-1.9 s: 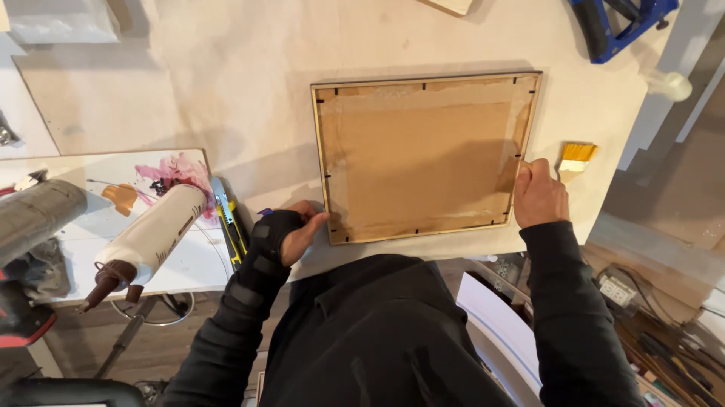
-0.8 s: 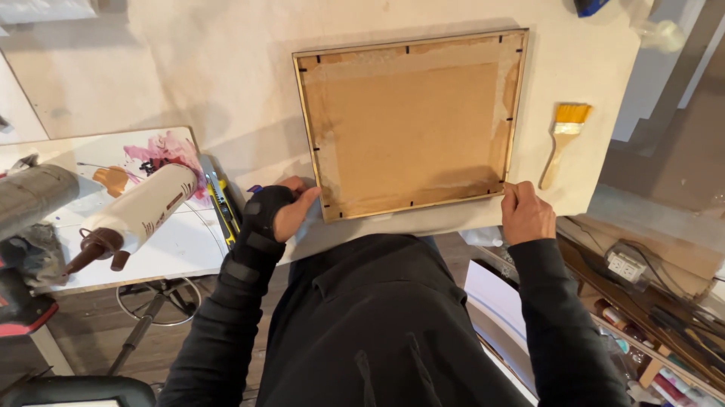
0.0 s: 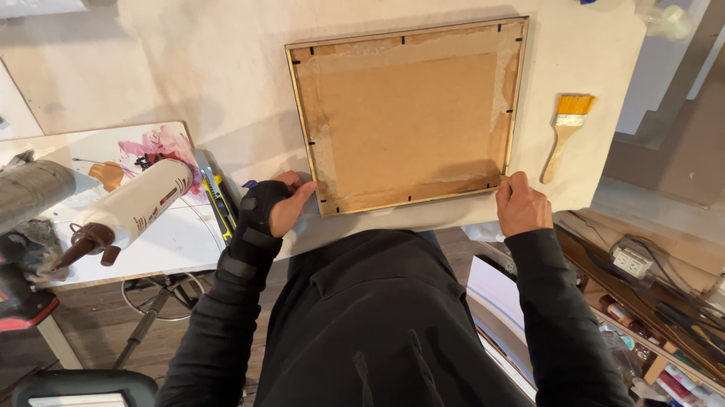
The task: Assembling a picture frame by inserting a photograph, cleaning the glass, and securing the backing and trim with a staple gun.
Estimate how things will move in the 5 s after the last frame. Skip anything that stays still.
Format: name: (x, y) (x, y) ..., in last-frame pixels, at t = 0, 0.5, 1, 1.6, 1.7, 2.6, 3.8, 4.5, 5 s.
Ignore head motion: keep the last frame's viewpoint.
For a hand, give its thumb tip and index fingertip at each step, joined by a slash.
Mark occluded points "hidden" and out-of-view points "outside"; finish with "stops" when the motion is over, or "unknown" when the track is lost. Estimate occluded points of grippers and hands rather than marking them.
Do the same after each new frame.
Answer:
left hand: (313, 183)/(304, 192) (312, 184)/(301, 188) (313, 185)/(303, 190) (316, 190)/(301, 193) (324, 199)/(306, 197) (306, 153)/(290, 156) (317, 196)/(301, 195) (312, 201)/(298, 198) (311, 203)/(296, 199)
right hand: (502, 182)/(513, 187) (497, 188)/(506, 193) (488, 191)/(498, 193) (412, 204)/(425, 204) (411, 204)/(423, 204) (418, 187)/(429, 186) (340, 142)/(338, 124) (333, 138)/(341, 134) (330, 140)/(337, 140)

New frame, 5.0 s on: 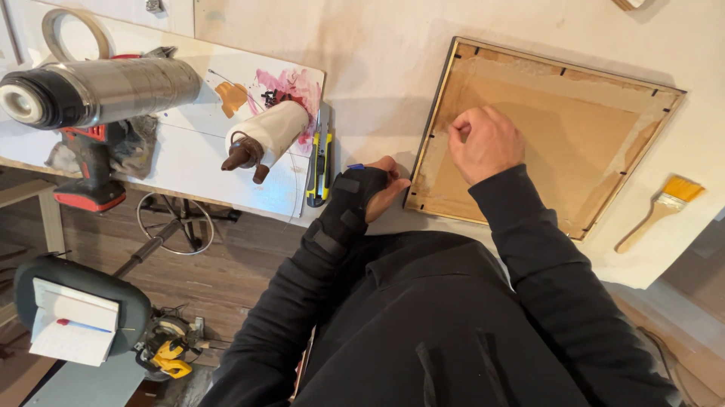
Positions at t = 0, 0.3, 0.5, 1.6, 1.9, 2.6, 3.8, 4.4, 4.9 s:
strip of brown paper tape: (445, 128) (448, 127) (447, 126) hidden hidden (439, 133) (439, 198) hidden hidden
right hand: (453, 129)/(462, 132) (455, 132)/(460, 128) (455, 130)/(460, 126) (444, 132)/(458, 123) (448, 131)/(465, 121) (452, 128)/(458, 131) (459, 216)/(464, 218) (524, 341)/(531, 353) (543, 158)/(562, 152)

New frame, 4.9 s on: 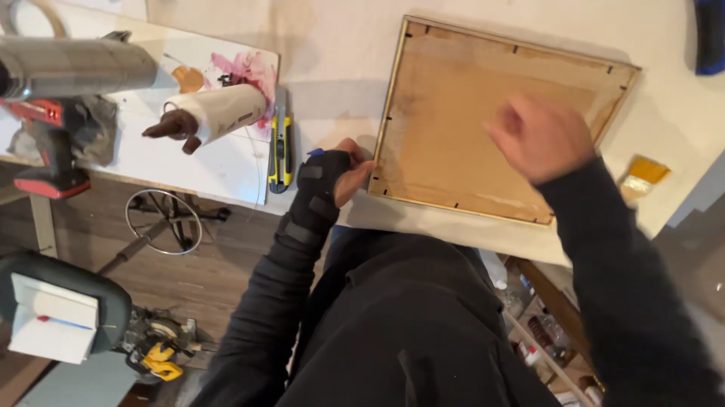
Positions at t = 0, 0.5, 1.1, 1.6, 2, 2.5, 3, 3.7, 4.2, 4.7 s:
strip of brown paper tape: hidden hidden hidden hidden hidden hidden (424, 51) (420, 45) (472, 57) hidden
right hand: (489, 134)/(507, 128) (425, 47)/(429, 33) (416, 53)/(420, 46) (412, 41)/(428, 43) (429, 40)/(437, 36) (411, 45)/(414, 46) (439, 45)/(446, 43) (423, 43)/(430, 49) (500, 48)/(500, 53) outside/(719, 253)

